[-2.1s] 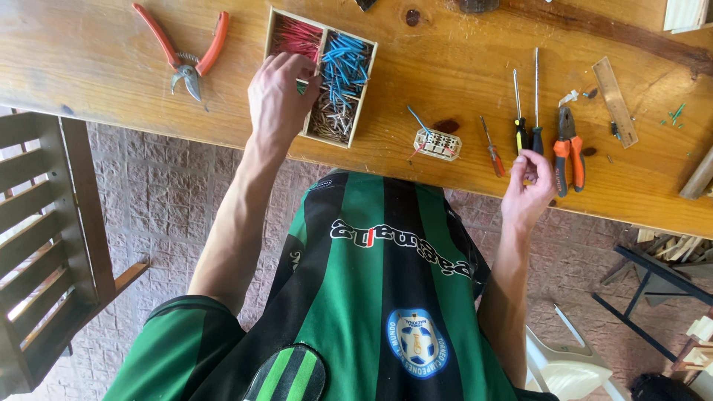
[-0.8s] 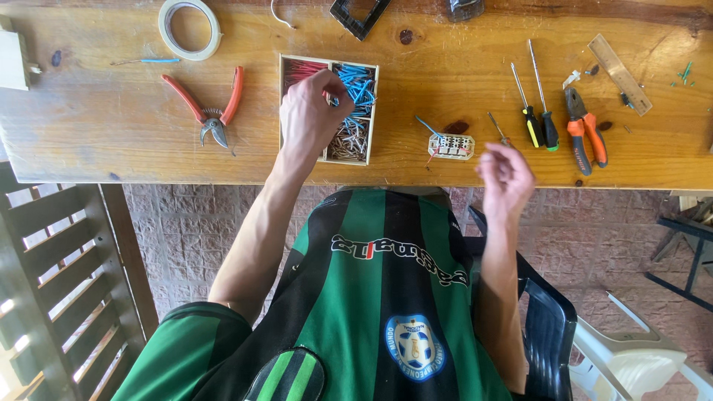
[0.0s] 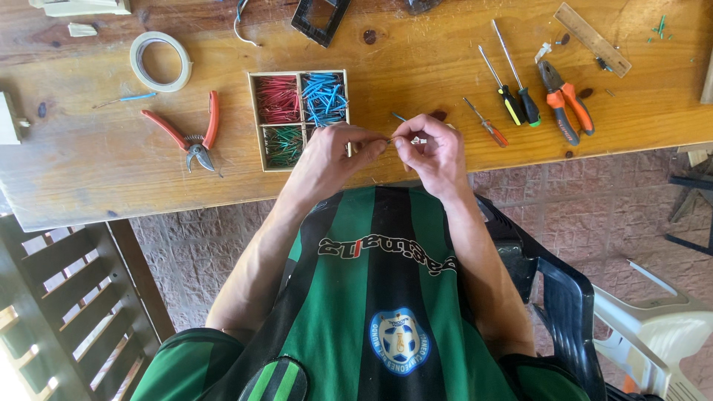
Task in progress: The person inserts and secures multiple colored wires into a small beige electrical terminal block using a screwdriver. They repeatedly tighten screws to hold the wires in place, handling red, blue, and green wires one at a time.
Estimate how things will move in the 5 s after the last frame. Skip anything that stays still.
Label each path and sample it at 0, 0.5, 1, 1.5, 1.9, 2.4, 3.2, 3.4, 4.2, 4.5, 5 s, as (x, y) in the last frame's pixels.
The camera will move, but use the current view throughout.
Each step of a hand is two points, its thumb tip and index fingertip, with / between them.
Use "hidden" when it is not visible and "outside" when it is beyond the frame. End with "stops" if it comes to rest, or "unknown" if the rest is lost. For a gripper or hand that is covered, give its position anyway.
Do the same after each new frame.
short blue wire: (385, 139) (405, 139) (411, 142) (407, 140) (406, 148) (436, 151) (462, 129) (458, 128) (467, 120) (476, 124) (471, 133)
left hand: (380, 143)/(385, 145) (400, 143)/(400, 142) (403, 140)/(397, 157) (399, 139)/(399, 139) (402, 153)/(402, 167) (433, 153)/(425, 164) (469, 133)/(468, 148) (470, 131)/(466, 147) (457, 111)/(461, 111) (469, 118)/(472, 125) (426, 155)/(431, 125)
right hand: (394, 141)/(394, 136) (423, 137)/(412, 134) (415, 145)/(415, 142) (413, 138)/(412, 139) (411, 150)/(410, 150) (442, 158)/(439, 156) (470, 127)/(469, 125) (467, 125)/(466, 123) (474, 128)/(473, 118) (482, 128)/(480, 122) (472, 136)/(473, 128)

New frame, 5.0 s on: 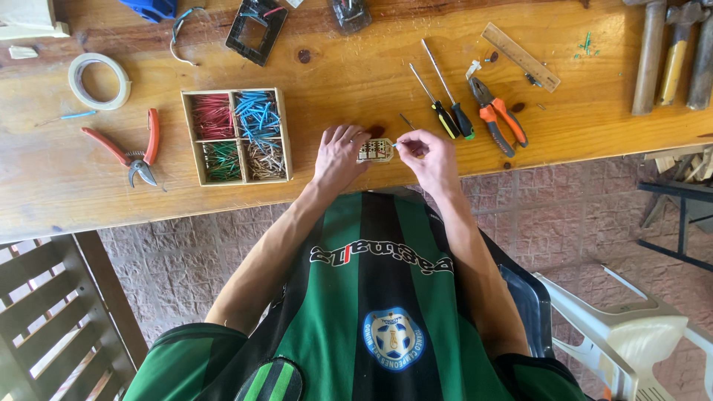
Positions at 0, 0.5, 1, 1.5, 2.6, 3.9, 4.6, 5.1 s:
beige electrical terminal block: (373, 150) (384, 140) (383, 148) (378, 151) (371, 157) (374, 162) (380, 191) (366, 181)
short blue wire: (397, 145) (403, 145) (399, 157) (400, 155) (395, 160) (404, 167) (419, 219) (398, 183)
left hand: (367, 165)/(368, 137) (378, 152)/(377, 129) (379, 156)/(376, 139) (379, 160)/(377, 145) (379, 164)/(374, 152) (385, 172)/(368, 151) (381, 211)/(361, 181) (378, 190)/(361, 174)
right hand: (398, 148)/(399, 141) (407, 150)/(405, 145) (403, 163)/(397, 163) (400, 166)/(396, 165) (395, 165)/(389, 170) (406, 173)/(403, 175) (423, 216)/(426, 217) (398, 183)/(401, 190)

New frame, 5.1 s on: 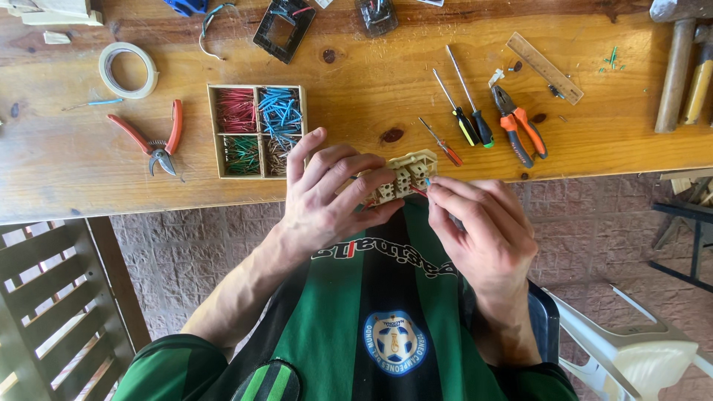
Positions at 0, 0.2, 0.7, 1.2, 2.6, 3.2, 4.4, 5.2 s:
beige electrical terminal block: (394, 180) (393, 178) (390, 175) (390, 177) (398, 178) (391, 175) (397, 169) (394, 164)
short blue wire: (429, 184) (424, 179) (419, 174) (415, 176) (425, 176) (417, 171) (413, 156) hidden
left hand: (405, 191)/(391, 173) (406, 190)/(391, 172) (404, 187)/(390, 170) (405, 187)/(389, 168) (406, 188)/(403, 175) (402, 181)/(398, 169) (406, 184)/(405, 142) (410, 165)/(413, 147)
right hand: (429, 185)/(432, 191) (426, 181)/(427, 187) (416, 185)/(417, 184) (415, 179)/(420, 182) (427, 183)/(430, 179) (417, 175)/(423, 174) (428, 161)/(423, 149) (406, 171)/(407, 152)

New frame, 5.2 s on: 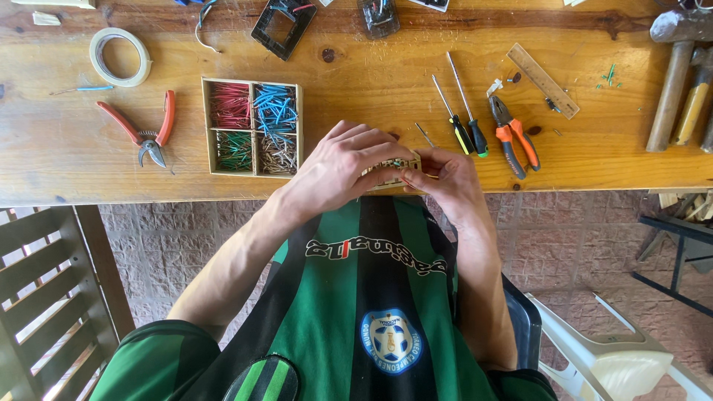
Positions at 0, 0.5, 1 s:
left hand: (404, 175)/(408, 157) (405, 153)/(398, 154) (390, 142)/(401, 134)
right hand: (401, 178)/(403, 159) (401, 172)/(404, 151) (404, 162)/(406, 145)

